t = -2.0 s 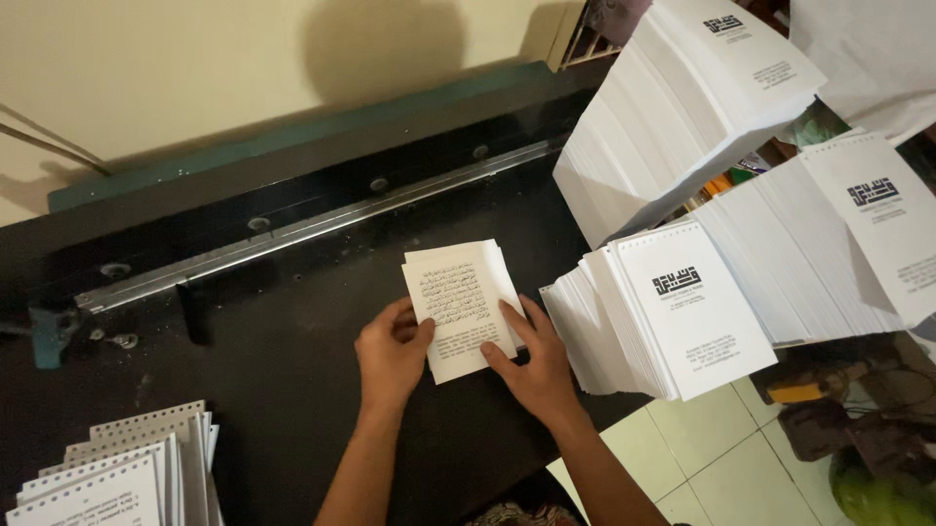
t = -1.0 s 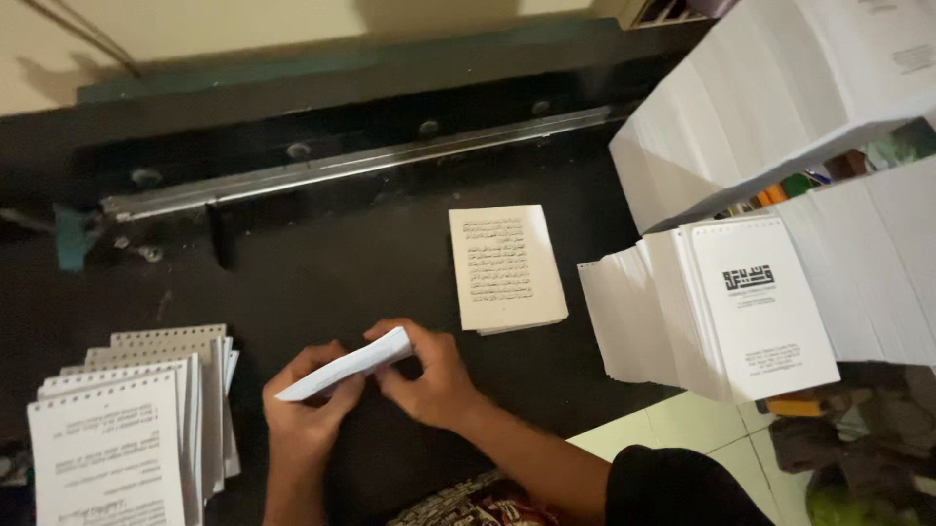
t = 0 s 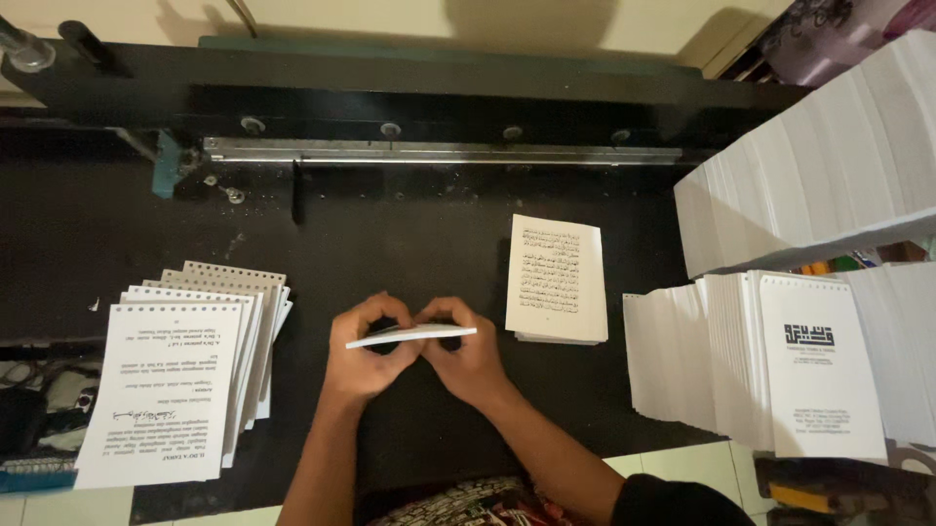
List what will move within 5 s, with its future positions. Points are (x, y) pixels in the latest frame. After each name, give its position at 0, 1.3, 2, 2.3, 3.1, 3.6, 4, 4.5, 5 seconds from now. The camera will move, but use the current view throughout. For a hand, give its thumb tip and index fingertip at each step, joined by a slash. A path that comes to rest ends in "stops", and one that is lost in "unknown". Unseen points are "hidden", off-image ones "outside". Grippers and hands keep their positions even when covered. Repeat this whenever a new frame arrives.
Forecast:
bundle of printed pages: (411, 336) (344, 220) (334, 189) (334, 192) (334, 187) (311, 246) (133, 356) (140, 352) (120, 374)
left hand: (426, 345)/(410, 337) (259, 374)/(249, 349) (224, 381)/(208, 368) (226, 364)/(196, 367) (236, 356)/(192, 358) (201, 368)/(186, 346) outside/(161, 335) (199, 390)/(91, 359) (298, 367)/(239, 306)
right hand: (417, 341)/(423, 326) (367, 262)/(390, 221) (351, 226)/(374, 187) (347, 224)/(370, 186) (348, 224)/(374, 185) (330, 297)/(376, 234) (215, 410)/(253, 303) (505, 297)/(510, 278) (568, 321)/(606, 297)

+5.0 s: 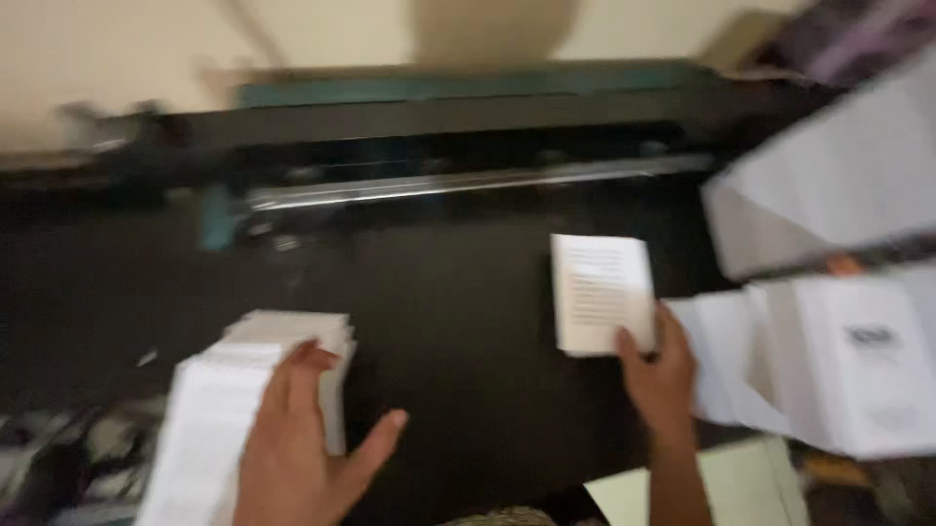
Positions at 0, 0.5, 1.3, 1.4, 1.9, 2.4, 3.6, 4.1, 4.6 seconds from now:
bundle of printed pages: (603, 292) (608, 294) (605, 299) (605, 299) (598, 302) (541, 288) (488, 371) (484, 343) (490, 347)
left hand: (396, 425)/(334, 373) (591, 312)/(560, 290) (577, 316)/(563, 299) (578, 317)/(564, 297) (573, 320)/(559, 299) (518, 317)/(516, 291) (496, 390)/(485, 361) (496, 360)/(489, 331) (503, 369)/(497, 339)
right hand: (625, 340)/(658, 313) (627, 336)/(659, 309) (628, 349)/(656, 312) (628, 350)/(658, 312) (632, 346)/(651, 312) (640, 344)/(664, 315) (492, 388)/(502, 353) (555, 344)/(525, 350) (551, 360)/(520, 353)

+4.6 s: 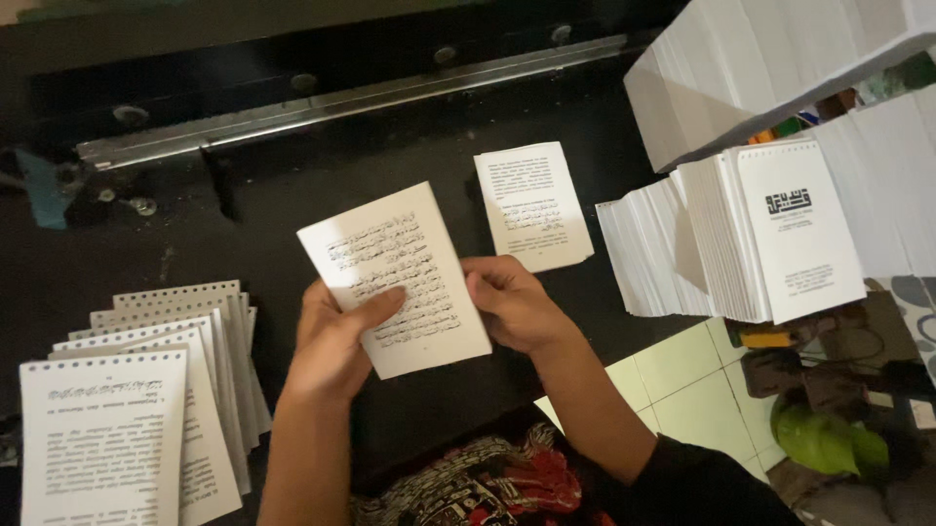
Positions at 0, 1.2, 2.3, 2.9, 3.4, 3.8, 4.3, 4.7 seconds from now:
bundle of printed pages: (395, 281) (388, 309) (258, 182) (259, 178) (281, 201) (204, 234) (316, 252) (344, 257)
left hand: (410, 302)/(400, 270) (414, 332)/(399, 321) (185, 469)/(180, 440) (166, 447)/(137, 411) (229, 385)/(192, 344) (309, 309)/(209, 283) (376, 336)/(312, 283) (392, 339)/(338, 286)
right hand: (462, 284)/(431, 282) (428, 329)/(418, 310) (295, 219)/(313, 181) (299, 212)/(310, 173) (327, 251)/(340, 203) (304, 340)/(302, 296) (366, 298)/(349, 255) (408, 276)/(423, 208)

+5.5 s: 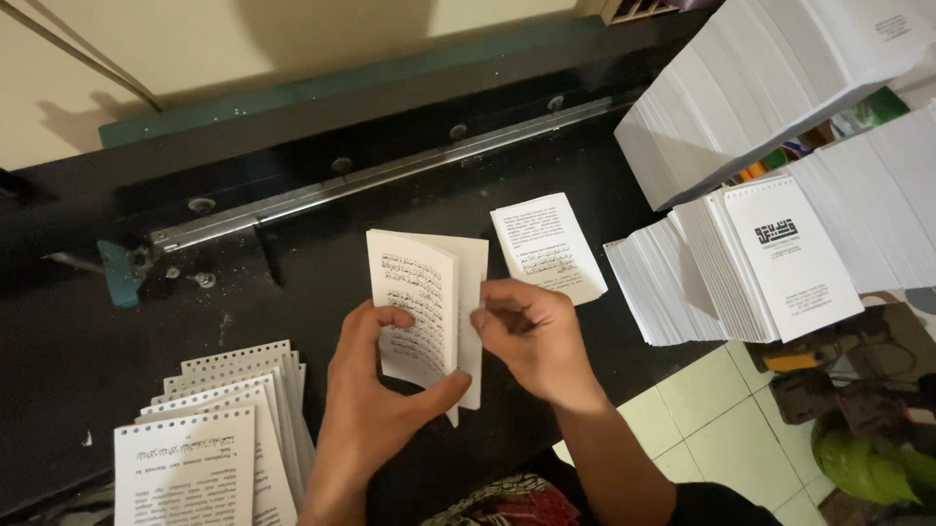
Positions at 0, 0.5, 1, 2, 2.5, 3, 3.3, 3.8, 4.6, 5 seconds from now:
bundle of printed pages: (414, 313) (403, 320) (417, 328) (421, 337) (373, 298) (297, 257) (290, 243) stops
bundle of printed pages: (471, 300) (551, 244) (543, 249) stops
left hand: (455, 385)/(409, 337) (443, 392)/(404, 346) (452, 391)/(395, 353) (415, 369)/(406, 340) (389, 426)/(312, 373) (225, 491)/(163, 468) (215, 486)/(161, 462) (262, 495)/(183, 457) (323, 486)/(193, 443) (265, 494)/(232, 445)
right hand: (476, 322)/(471, 304) (591, 238)/(590, 205) (444, 365)/(440, 330) (458, 368)/(467, 319) (425, 329)/(429, 282) (347, 280)/(349, 246) (341, 262)/(342, 230) (339, 263)/(338, 222) stops

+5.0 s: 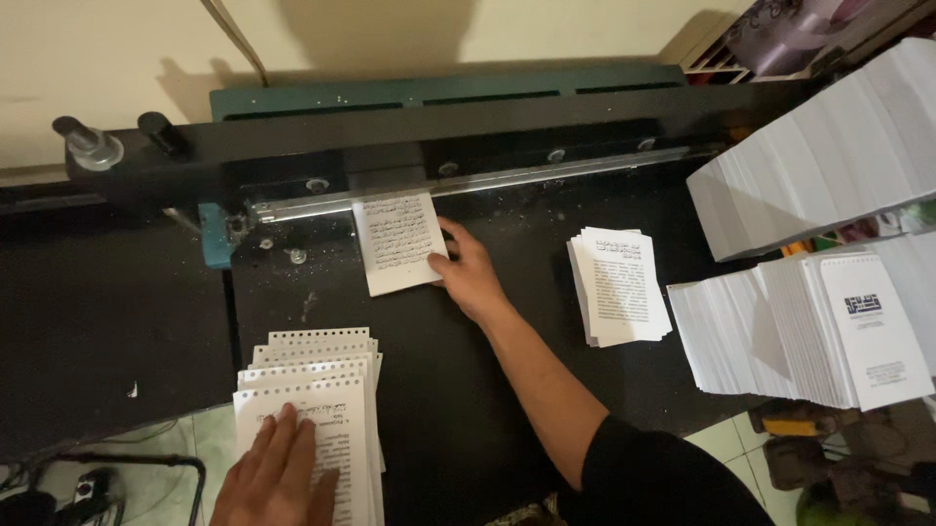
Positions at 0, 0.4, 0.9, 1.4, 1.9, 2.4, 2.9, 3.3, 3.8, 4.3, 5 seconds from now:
bundle of printed pages: (401, 243) (401, 240) (417, 267) (485, 370) (507, 425) (300, 444) (302, 436) stops
bundle of printed pages: (620, 285) (620, 285) (620, 285) (620, 285) (620, 285) (620, 285) (620, 285) (624, 288) (587, 283) (528, 348) (525, 349)
left hand: (335, 482)/(311, 427) (340, 475)/(311, 423) (345, 476)/(311, 421) (472, 483)/(441, 387) outside/(526, 373) (388, 464)/(287, 474) (535, 365)/(492, 327) (627, 289)/(596, 274) (586, 302)/(573, 273) (538, 361)/(533, 339) (549, 356)/(538, 350)
right hand: (434, 265)/(434, 226) (435, 265)/(433, 227) (457, 300)/(458, 257) (559, 396)/(551, 324) (537, 418)/(507, 364) (635, 304)/(631, 288) (658, 318)/(671, 289) (660, 319)/(678, 283) (655, 328)/(680, 286) (577, 354)/(573, 300) (549, 352)/(556, 328)

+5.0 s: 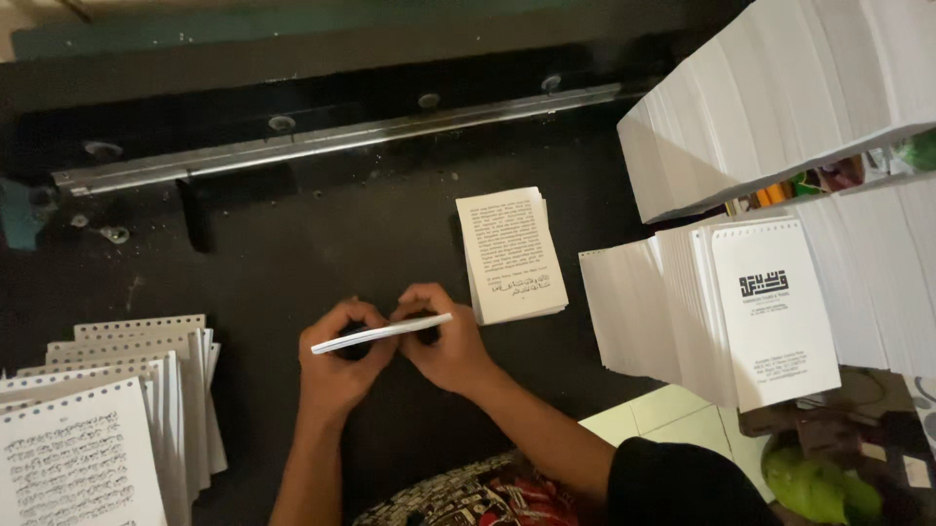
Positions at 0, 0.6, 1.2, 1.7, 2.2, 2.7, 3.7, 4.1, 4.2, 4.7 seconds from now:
bundle of printed pages: (382, 333) (361, 313) (295, 241) (246, 206) (249, 206) (243, 206) (218, 314) (144, 462) (44, 519) (74, 440)
left hand: (399, 344)/(382, 338) (378, 349)/(368, 326) (217, 439)/(169, 408) (133, 473)/(108, 448) (140, 463)/(135, 452) (156, 456)/(150, 448) (30, 501)/(45, 428) outside/(159, 448) outside/(38, 480) (162, 460)/(40, 472)
right hand: (400, 339)/(403, 312) (409, 356)/(416, 294) (332, 289)/(345, 233) (270, 242)/(290, 197) (269, 238)/(284, 188) (263, 240)/(277, 191) (272, 372)/(295, 274) (228, 477)/(208, 384) (262, 449)/(242, 365) (512, 286)/(534, 247)

